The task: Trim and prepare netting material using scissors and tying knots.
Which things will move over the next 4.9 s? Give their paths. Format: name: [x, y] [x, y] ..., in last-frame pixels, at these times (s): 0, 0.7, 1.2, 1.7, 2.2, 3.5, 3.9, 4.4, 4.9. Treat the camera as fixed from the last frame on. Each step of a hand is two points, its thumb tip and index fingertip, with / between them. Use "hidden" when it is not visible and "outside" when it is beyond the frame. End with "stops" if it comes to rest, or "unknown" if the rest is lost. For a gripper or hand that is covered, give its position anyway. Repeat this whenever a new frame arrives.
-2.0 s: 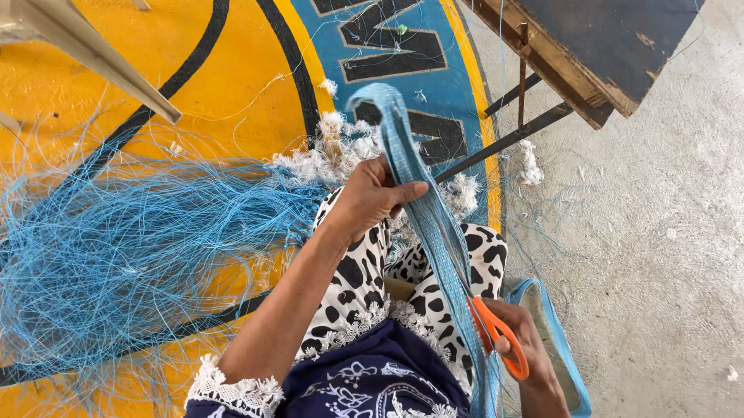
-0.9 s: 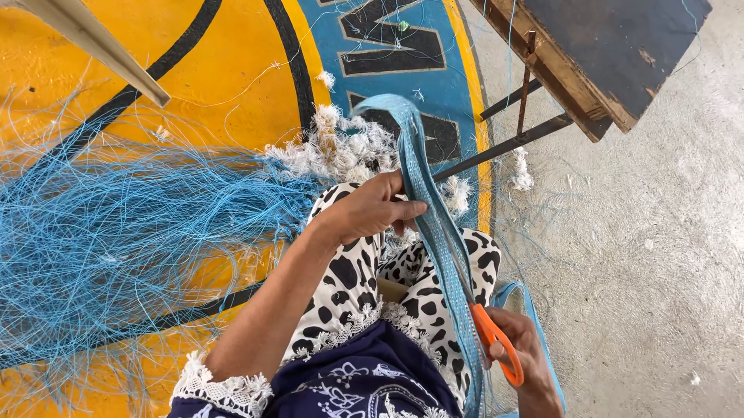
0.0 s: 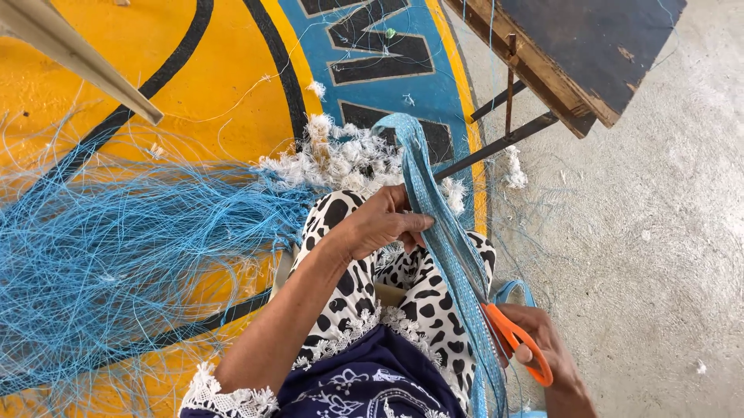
orange-handled scissors: [498, 324] [498, 319] [487, 311] [488, 323] [491, 329] [493, 334] [495, 331] [487, 326] [492, 330]
blue netting strip: [456, 258] [456, 257] [449, 247] [442, 248] [444, 249] stops
left hand: [429, 221]/[433, 217] [431, 221]/[434, 216] [423, 195]/[426, 210] [424, 185]/[426, 171] [424, 186]/[423, 171] [426, 190]/[428, 181] [431, 198]/[432, 187] [420, 180]/[418, 180] [427, 190]/[423, 188]
right hand: [523, 348]/[488, 332] [519, 342]/[491, 328] [499, 330]/[486, 330] [520, 351]/[479, 338] [518, 354]/[486, 346] [512, 358]/[488, 346] [517, 360]/[494, 351] [506, 355]/[477, 328] [520, 358]/[488, 350]

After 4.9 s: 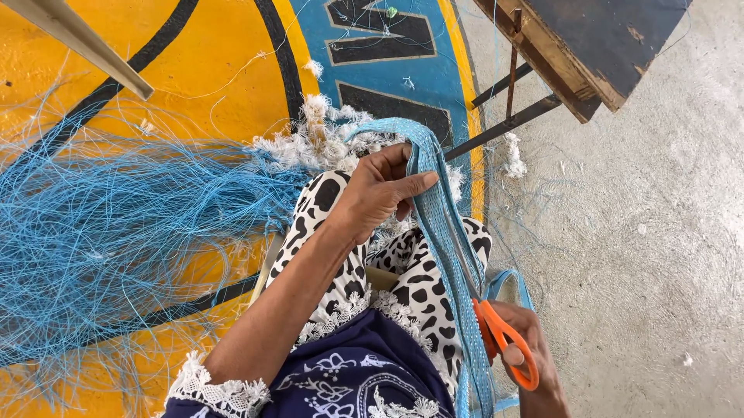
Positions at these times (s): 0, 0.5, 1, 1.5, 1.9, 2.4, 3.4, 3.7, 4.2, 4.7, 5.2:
orange-handled scissors: [489, 322] [482, 319] [459, 311] [455, 312] [446, 324] [430, 321] [463, 329] [465, 334] [466, 327] [459, 339] [464, 330]
blue netting strip: [449, 244] [446, 247] [421, 239] [415, 235] [399, 238] [392, 239] [420, 237] [421, 241] [419, 235] [427, 244] [452, 244]
left hand: [432, 178]/[428, 175] [430, 188]/[427, 185] [396, 151]/[397, 160] [400, 151]/[391, 156] [397, 163]/[395, 165] [374, 178]/[371, 177] [398, 162]/[398, 156] [403, 165]/[386, 177] [393, 164]/[377, 171] [403, 195]/[407, 168] [441, 185]/[440, 156]
right hand: [518, 350]/[484, 341] [499, 346]/[478, 334] [471, 333]/[460, 330] [463, 339]/[457, 332] [463, 354]/[446, 338] [424, 342]/[432, 327] [483, 365]/[477, 348] [486, 376]/[468, 348] [492, 365]/[462, 339] [473, 378]/[446, 346] [473, 366]/[455, 338]

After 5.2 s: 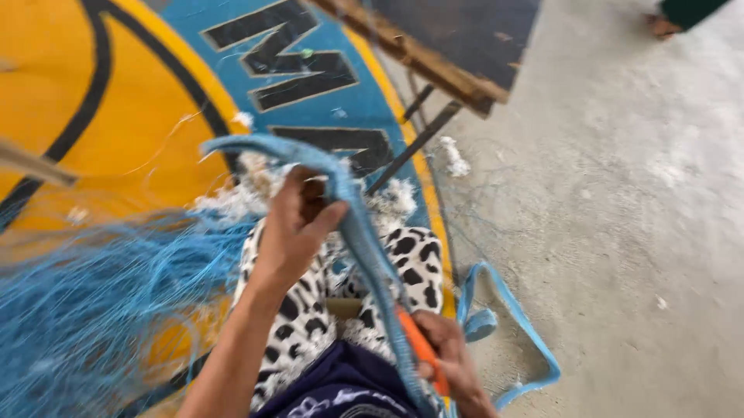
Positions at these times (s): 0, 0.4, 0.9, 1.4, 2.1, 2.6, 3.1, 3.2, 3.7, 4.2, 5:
orange-handled scissors: [412, 333] [409, 313] [423, 324] [421, 321] [423, 317] [421, 314] [409, 312] [402, 313] [406, 319] stops
blue netting strip: [369, 255] [364, 248] [377, 254] [375, 251] [379, 250] [376, 250] [362, 251] [356, 251] [352, 248] [350, 258] [350, 263]
left hand: [343, 205]/[335, 178] [340, 198]/[330, 171] [350, 188]/[341, 169] [345, 186]/[334, 164] [357, 197]/[348, 172] [357, 202]/[348, 182] [335, 182]/[334, 189] [328, 178]/[326, 186] [326, 194]/[323, 188] [319, 222]/[320, 205] [325, 234]/[326, 212]
right hand: [420, 366]/[411, 344] [410, 326]/[407, 322] [439, 350]/[418, 335] [440, 348]/[430, 339] [444, 344]/[427, 333] [438, 341]/[425, 330] [413, 332]/[412, 329] [405, 333]/[406, 328] [419, 345]/[415, 336] [421, 350]/[412, 340] [417, 351]/[403, 336]

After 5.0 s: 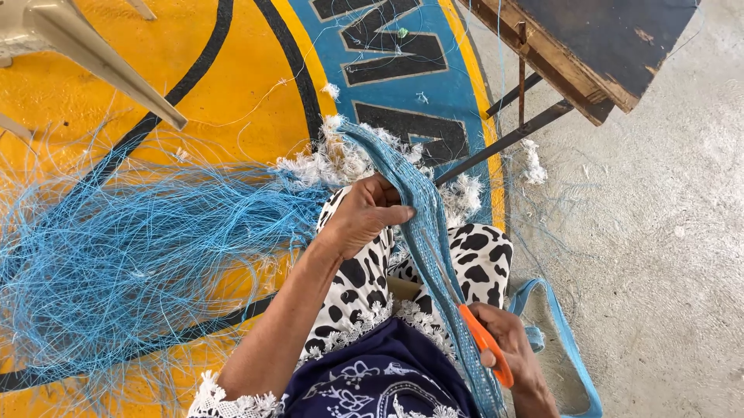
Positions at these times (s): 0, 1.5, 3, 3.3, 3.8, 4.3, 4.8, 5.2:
blue netting strip: [430, 250] [422, 255] [433, 260] [433, 256] [439, 258] [443, 260] [449, 267] [437, 262]
left hand: [410, 216]/[415, 194] [394, 223]/[398, 204] [410, 229]/[412, 205] [410, 230]/[413, 206] [417, 237]/[423, 205] [424, 243]/[427, 208] [426, 254]/[407, 231] [402, 191]/[404, 200]
right hand: [483, 356]/[464, 336] [488, 362]/[465, 339] [489, 358]/[471, 338] [489, 353]/[474, 334] [491, 354]/[472, 333] [487, 351]/[472, 332] [488, 348]/[475, 329] [474, 343]/[463, 320]

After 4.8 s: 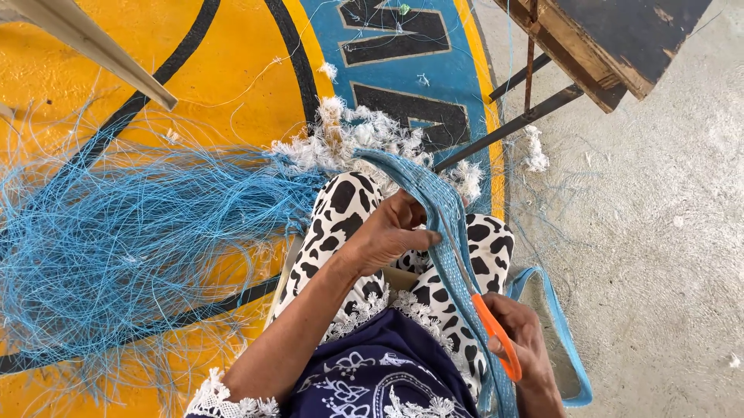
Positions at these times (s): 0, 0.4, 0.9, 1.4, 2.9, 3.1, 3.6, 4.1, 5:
orange-handled scissors: [485, 315] [473, 311] [476, 311] [468, 319] [481, 320] [483, 321] [485, 316] stops
blue netting strip: [453, 258] [442, 253] [433, 254] [414, 254] [432, 259] [435, 261] [438, 261] stops
left hand: [431, 244]/[411, 220] [409, 179]/[410, 187] [414, 196]/[416, 207] [394, 222]/[399, 215] [408, 230]/[411, 216] [415, 238]/[416, 222] [419, 237]/[424, 215] [425, 240]/[430, 223] [420, 203]/[422, 211]
right hand: [490, 340]/[475, 319] [475, 334]/[463, 310] [483, 338]/[461, 316] [480, 350]/[453, 320] [499, 346]/[471, 325] [497, 347]/[468, 320] stops

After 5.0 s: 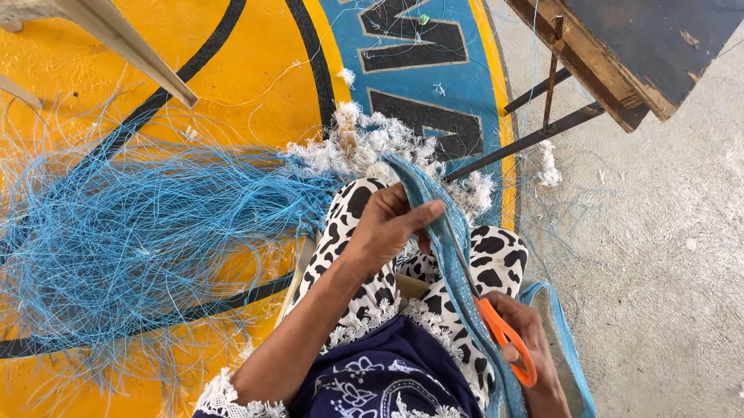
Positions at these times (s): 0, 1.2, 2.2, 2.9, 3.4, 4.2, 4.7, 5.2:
left hand: [436, 207]/[436, 215] [439, 244]/[443, 240] [441, 227]/[441, 182] [432, 202]/[432, 198] [417, 209]/[420, 210] [416, 210]/[421, 210] [416, 215]/[421, 214] [419, 221]/[422, 221]
right hand: [503, 350]/[478, 321] [518, 352]/[489, 335] [493, 344]/[473, 313] [498, 343]/[467, 312] [512, 343]/[480, 319] [519, 341]/[491, 319] [518, 337]/[491, 315] [524, 337]/[496, 313]

